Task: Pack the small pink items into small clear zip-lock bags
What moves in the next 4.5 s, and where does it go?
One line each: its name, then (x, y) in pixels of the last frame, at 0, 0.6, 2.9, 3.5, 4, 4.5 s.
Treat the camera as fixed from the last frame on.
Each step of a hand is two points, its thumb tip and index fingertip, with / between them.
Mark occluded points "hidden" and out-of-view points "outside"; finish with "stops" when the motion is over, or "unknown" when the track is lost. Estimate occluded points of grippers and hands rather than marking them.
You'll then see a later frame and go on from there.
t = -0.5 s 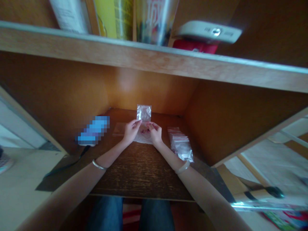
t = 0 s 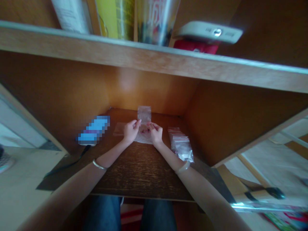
small clear zip-lock bag: (144, 116) (143, 116) hidden (125, 128) stops
right hand: (149, 123)/(146, 123) (148, 125)/(149, 119) (130, 142)/(127, 138) (129, 143)/(125, 136) (130, 143)/(125, 139) (130, 142)/(127, 137)

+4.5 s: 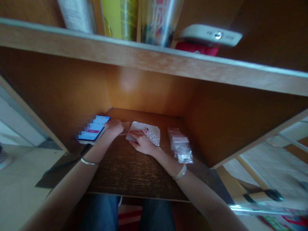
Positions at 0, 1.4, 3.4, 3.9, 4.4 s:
small clear zip-lock bag: (182, 150) (181, 146) (152, 140) (152, 139) (152, 135)
left hand: (120, 125)/(117, 125) (154, 139)/(155, 139) (152, 134)/(149, 136) (151, 135)/(149, 135) (152, 131)/(149, 134)
right hand: (130, 142)/(127, 137) (174, 140)/(175, 139) (150, 128)/(151, 137) unknown

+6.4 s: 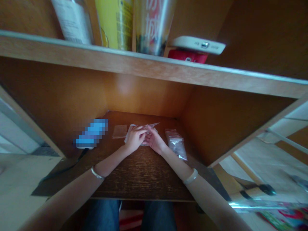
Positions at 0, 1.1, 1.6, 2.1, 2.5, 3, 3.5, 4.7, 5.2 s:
small clear zip-lock bag: (151, 128) (149, 130) (149, 129) (149, 127) (145, 125) (146, 123) (151, 122) (149, 119) (149, 119)
left hand: (145, 132)/(149, 133) (145, 129)/(146, 129) stops
right hand: (148, 127)/(144, 130) (144, 139)/(145, 134) (144, 139)/(147, 135) (144, 137)/(147, 130) (143, 135)/(148, 125) (153, 127)/(151, 130) (159, 126)/(156, 129) (155, 127)/(154, 128) (152, 128)/(151, 128)

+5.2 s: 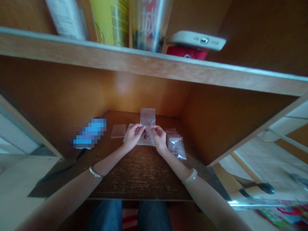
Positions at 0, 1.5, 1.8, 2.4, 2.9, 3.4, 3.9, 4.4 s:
small clear zip-lock bag: (148, 118) (147, 125) (147, 126) (147, 125) (146, 126) (136, 123) (121, 130) hidden
left hand: (145, 127)/(145, 128) (146, 128)/(146, 130) (146, 129)/(146, 129) (145, 128)/(145, 129) (143, 125)/(142, 126) (134, 119)/(132, 116) (117, 124)/(120, 120) unknown
right hand: (151, 127)/(151, 128) (148, 128)/(148, 129) (147, 129)/(147, 129) (148, 128)/(147, 129) (147, 129)/(145, 132) (141, 131)/(137, 133) (128, 132)/(129, 132) (123, 139)/(123, 136)

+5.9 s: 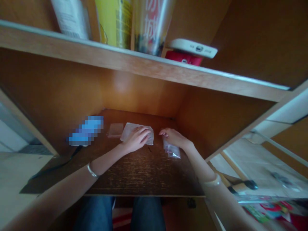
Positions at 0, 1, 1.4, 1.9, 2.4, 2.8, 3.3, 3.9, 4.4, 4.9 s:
small clear zip-lock bag: (171, 145) (150, 136) (148, 127) (148, 131) (149, 130) (149, 130) (151, 130) (145, 124) (150, 126) (144, 128)
left hand: (147, 136)/(151, 134) (143, 129)/(145, 126) (148, 133)/(145, 122) (143, 132)/(148, 128) (145, 131)/(147, 130) (142, 130)/(144, 131) (141, 130)/(145, 129) (142, 130)/(145, 122) (140, 130)/(142, 130) (141, 128)/(141, 125)
right hand: (166, 137)/(158, 137) (155, 133)/(152, 130) (154, 122)/(155, 124) (148, 127)/(146, 131) (147, 128)/(145, 131) (146, 130)/(144, 132) (145, 131)/(143, 133) (146, 126)/(144, 128) (145, 128)/(147, 126) (139, 138)/(144, 130)

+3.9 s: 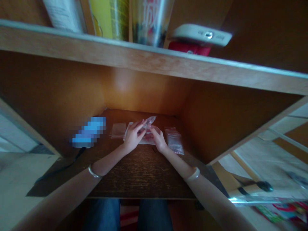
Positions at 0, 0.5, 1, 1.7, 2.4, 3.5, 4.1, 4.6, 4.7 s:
small clear zip-lock bag: (148, 123) (153, 125) (147, 127) (152, 122) (150, 124) (155, 128) (149, 119) (149, 120) (149, 121)
left hand: (145, 130)/(148, 122) (143, 129)/(145, 130) (144, 127)/(144, 125) (144, 129)/(145, 125) (148, 132)/(148, 131) (148, 133)/(149, 128) (142, 126)/(142, 122) (145, 127)/(143, 128) (144, 127)/(144, 127)
right hand: (149, 126)/(147, 127) (149, 128)/(150, 125) (142, 138)/(147, 129) (149, 131)/(151, 124) (156, 124)/(154, 126) (165, 122)/(161, 128) (150, 126)/(150, 129) (152, 126)/(152, 127) (152, 126)/(153, 127)

